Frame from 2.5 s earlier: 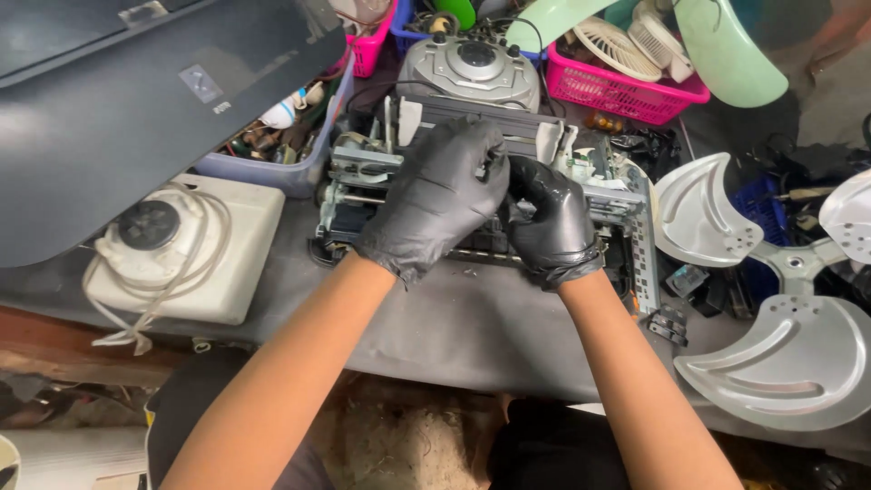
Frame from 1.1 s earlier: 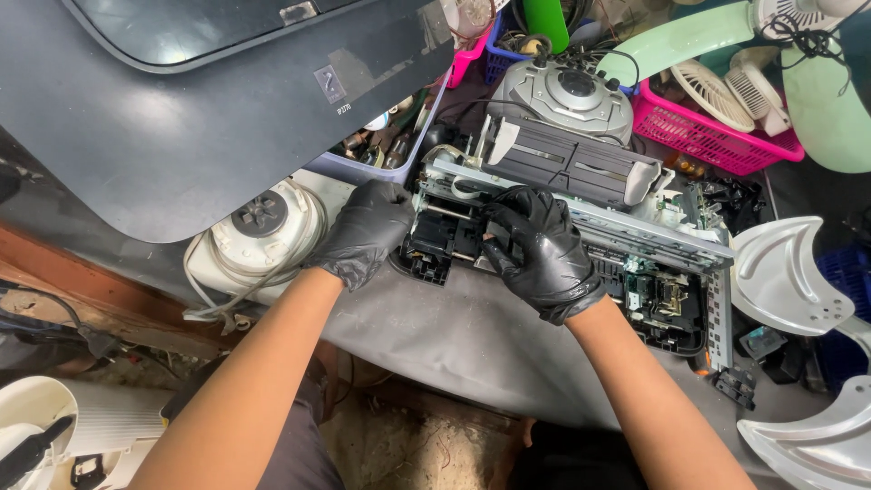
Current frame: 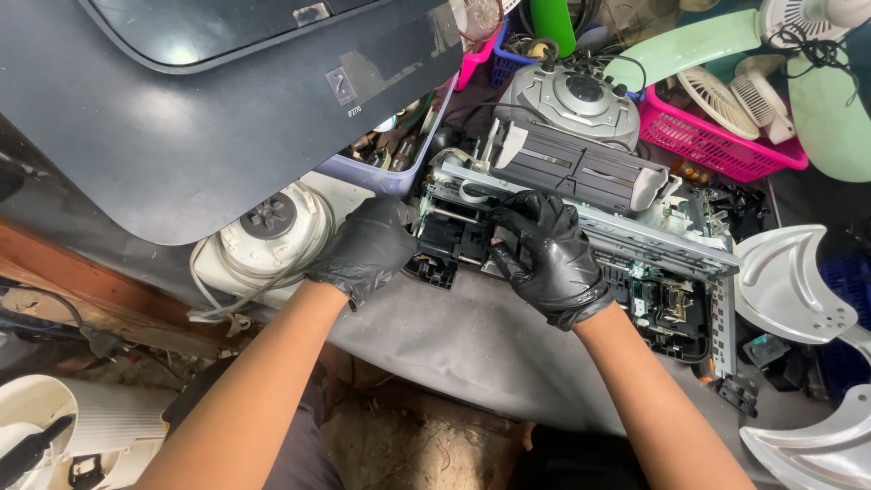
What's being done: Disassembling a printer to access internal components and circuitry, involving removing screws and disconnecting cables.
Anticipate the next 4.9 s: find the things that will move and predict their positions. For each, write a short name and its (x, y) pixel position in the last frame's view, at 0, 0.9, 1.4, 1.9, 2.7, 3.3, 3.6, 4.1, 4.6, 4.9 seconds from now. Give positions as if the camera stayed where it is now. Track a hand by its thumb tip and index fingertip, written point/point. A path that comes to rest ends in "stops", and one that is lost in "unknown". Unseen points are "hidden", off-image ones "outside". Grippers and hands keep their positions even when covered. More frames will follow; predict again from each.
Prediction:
left hand: (399, 225)/(421, 209) (413, 211)/(428, 191) (436, 195)/(435, 189) (435, 186)/(431, 188) (469, 178)/(461, 160) (459, 189)/(472, 166) (524, 270)/(530, 173) (516, 286)/(542, 179) (571, 287)/(589, 206) (641, 317)/(658, 258)
right hand: (500, 241)/(498, 215) (502, 241)/(498, 218) (504, 245)/(501, 221) (504, 248)/(500, 222) (509, 269)/(527, 198) (507, 275)/(515, 241) (520, 276)/(523, 239) (547, 295)/(564, 243) (580, 294)/(587, 263) (658, 321)/(659, 300)

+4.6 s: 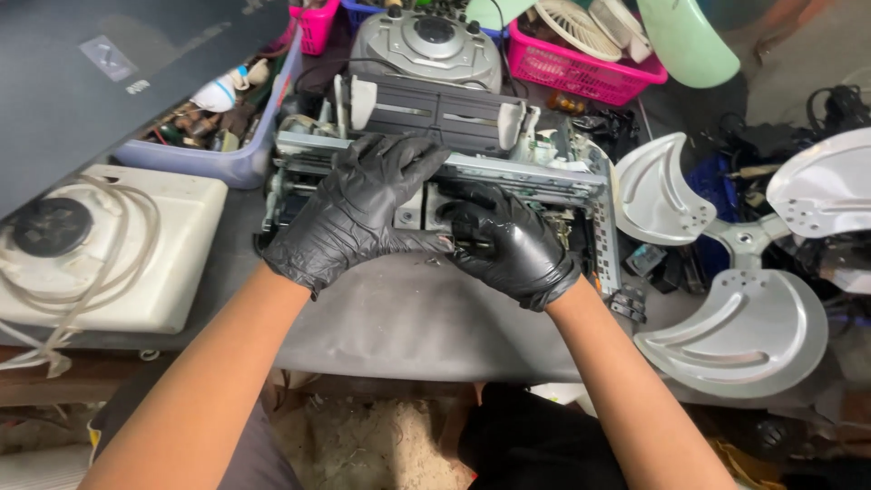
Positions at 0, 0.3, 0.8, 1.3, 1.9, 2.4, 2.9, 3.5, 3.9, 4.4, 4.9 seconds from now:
perforated metal bracket strip: (606, 231) (606, 231) (611, 208) (606, 204) (606, 196) (600, 192) (607, 163) (600, 164) stops
black and orange screwdriver: (595, 283) (595, 283) (595, 283) (595, 283) (595, 283) (595, 283) (595, 283) (595, 283) (612, 269) (637, 250) (566, 246)
left hand: (438, 238)/(433, 151) (518, 255)/(522, 192) (590, 293)/(591, 263) (592, 286)/(596, 257) (584, 290)/(591, 252) (590, 293)/(595, 247) (609, 269)/(618, 216) (577, 262)/(595, 210) (581, 259)/(606, 203) (540, 217)/(565, 162) (464, 204)/(467, 160)
right hand: (441, 243)/(441, 210) (530, 254)/(527, 234) (601, 275)/(620, 265) (594, 275)/(615, 279) (601, 235)/(630, 230) (600, 236)/(618, 232) (597, 209)/(620, 205) (600, 245)/(605, 232) (578, 278)/(585, 266) (617, 257)/(629, 249) (561, 262)/(560, 244)

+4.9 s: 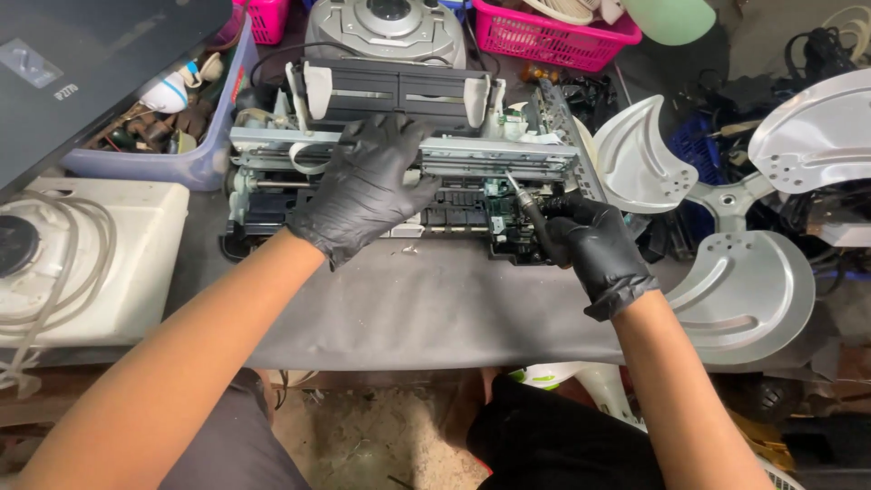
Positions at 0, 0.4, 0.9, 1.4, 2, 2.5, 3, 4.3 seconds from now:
black and orange screwdriver: (536, 220) (529, 215) (535, 194) (526, 201) (543, 207) (546, 200) (540, 200) (532, 205)
left hand: (426, 184)/(425, 139) (466, 201)/(473, 164) (460, 216)/(477, 175) (458, 217)/(473, 175) (461, 218)/(490, 175) (460, 218)/(491, 173) (462, 218)/(488, 174) (462, 216)/(495, 171)
right hand: (533, 237)/(531, 219) (524, 204)/(529, 219) (523, 190)/(531, 197) (515, 194)/(523, 201) (540, 205)/(548, 213) (542, 195)/(548, 204) (536, 200)/(540, 207) (523, 200)/(526, 215)

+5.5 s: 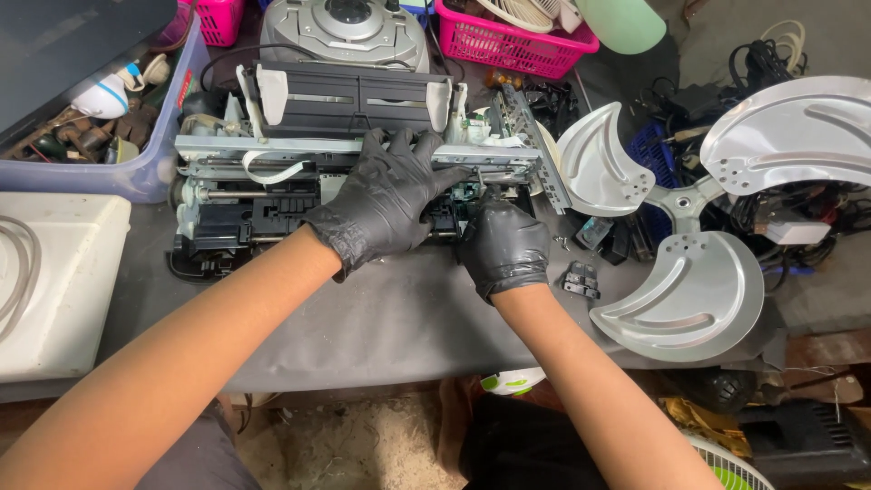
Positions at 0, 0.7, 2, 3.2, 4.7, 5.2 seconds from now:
black and orange screwdriver: (486, 204) (535, 210) (521, 208) (518, 209) stops
left hand: (428, 223)/(457, 175) (483, 194)/(479, 161) (496, 168)/(487, 143) (495, 173)/(497, 118) (500, 176)/(499, 133) (497, 171)/(501, 130)
right hand: (474, 227)/(482, 224) (520, 209)/(524, 192) (509, 209)/(512, 186) (513, 198)/(510, 205) (491, 213)/(502, 210) (503, 205)/(500, 200)

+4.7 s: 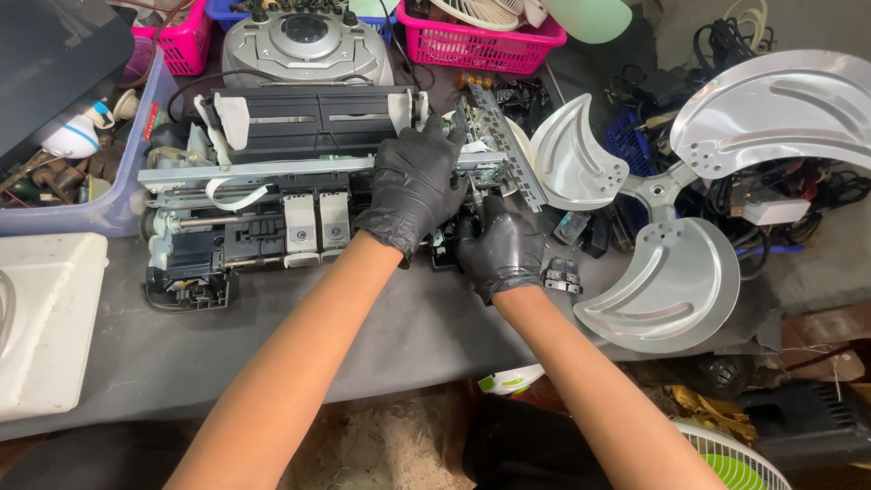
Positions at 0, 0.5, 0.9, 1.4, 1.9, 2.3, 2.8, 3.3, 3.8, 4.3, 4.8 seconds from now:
black and orange screwdriver: (483, 211) (484, 209) (482, 208) (483, 206) (481, 205) (488, 204) (514, 208) stops
right hand: (462, 216)/(474, 212) (473, 207)/(471, 202) (477, 201)/(471, 207) (474, 217)/(479, 219) (471, 223)/(486, 200) (473, 214)/(486, 220) (510, 211)/(519, 199) (502, 202)/(509, 194) (506, 205)/(513, 195) (504, 198)/(512, 198) (504, 197)/(502, 206)

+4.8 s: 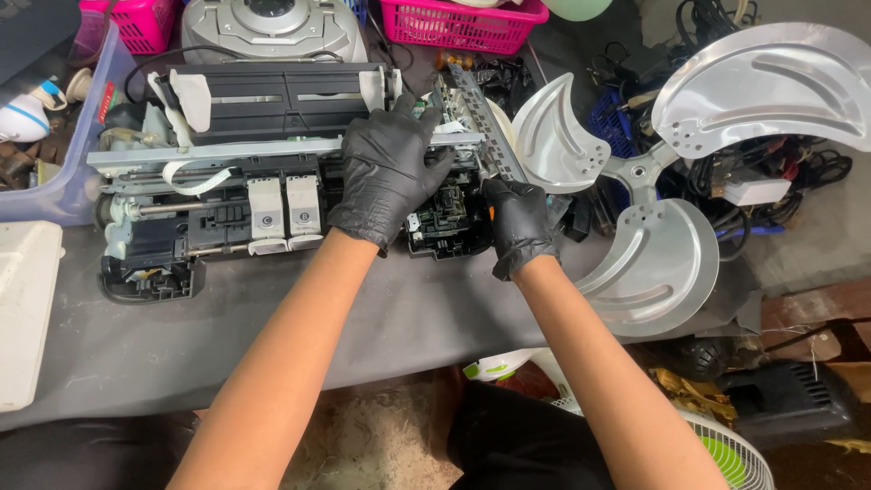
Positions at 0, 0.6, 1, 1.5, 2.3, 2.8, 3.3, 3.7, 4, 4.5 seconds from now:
black and orange screwdriver: (490, 197) (488, 192) (487, 188) (486, 190) (486, 191) (489, 187) (473, 186) stops
left hand: (448, 153)/(438, 114) (461, 164)/(440, 111) (455, 173)/(437, 118) (459, 174)/(435, 120) (459, 188)/(436, 118) (458, 170)/(437, 117) (428, 150)/(447, 107) (436, 143)/(443, 108) (435, 150)/(448, 106) (432, 154)/(449, 102)
right hand: (485, 182)/(484, 192) (480, 174)/(478, 188) (481, 184)/(474, 206) (479, 182)/(479, 183) (479, 185)/(477, 185) (485, 193)/(482, 187) (466, 183)/(463, 175) (458, 174)/(459, 169) stops

